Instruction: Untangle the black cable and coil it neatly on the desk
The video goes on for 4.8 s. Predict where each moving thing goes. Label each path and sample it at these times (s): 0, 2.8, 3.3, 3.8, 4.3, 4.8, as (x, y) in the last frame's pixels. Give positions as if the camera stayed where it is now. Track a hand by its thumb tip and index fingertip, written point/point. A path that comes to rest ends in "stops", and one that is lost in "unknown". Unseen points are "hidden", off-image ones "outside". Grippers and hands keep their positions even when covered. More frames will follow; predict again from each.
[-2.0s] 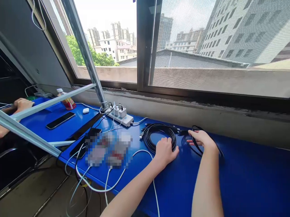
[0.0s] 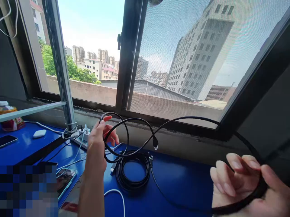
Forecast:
black cable: (152, 143) (139, 158) (143, 154) (156, 152) (176, 151) (170, 150)
left hand: (103, 121)/(111, 119) (121, 139)/(136, 133) (114, 128)/(127, 133) (131, 126)/(147, 123) (154, 143)/(144, 113) (153, 132)/(147, 147)

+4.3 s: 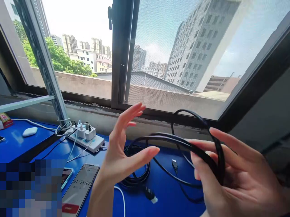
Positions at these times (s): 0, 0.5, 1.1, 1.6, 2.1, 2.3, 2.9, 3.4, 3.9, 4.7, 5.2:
black cable: (186, 154) (176, 150) (169, 156) (183, 149) (193, 144) (197, 137) (162, 130) (157, 143) (154, 141) (169, 140) (167, 138)
left hand: (156, 145)/(142, 106) (154, 128)/(147, 145) (142, 122)/(133, 145) unknown
right hand: (193, 144)/(207, 133) (190, 138)/(212, 135) (169, 155)/(173, 134) unknown

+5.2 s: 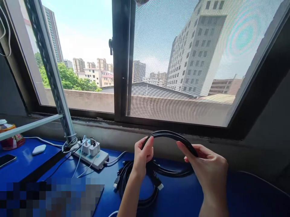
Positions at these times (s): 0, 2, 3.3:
black cable: (169, 153) (141, 174) (144, 181)
left hand: (155, 136)/(147, 149) (128, 168)/(128, 159) (130, 172)/(125, 172)
right hand: (177, 141)/(182, 149) (147, 171)/(152, 169) (162, 171)/(162, 174)

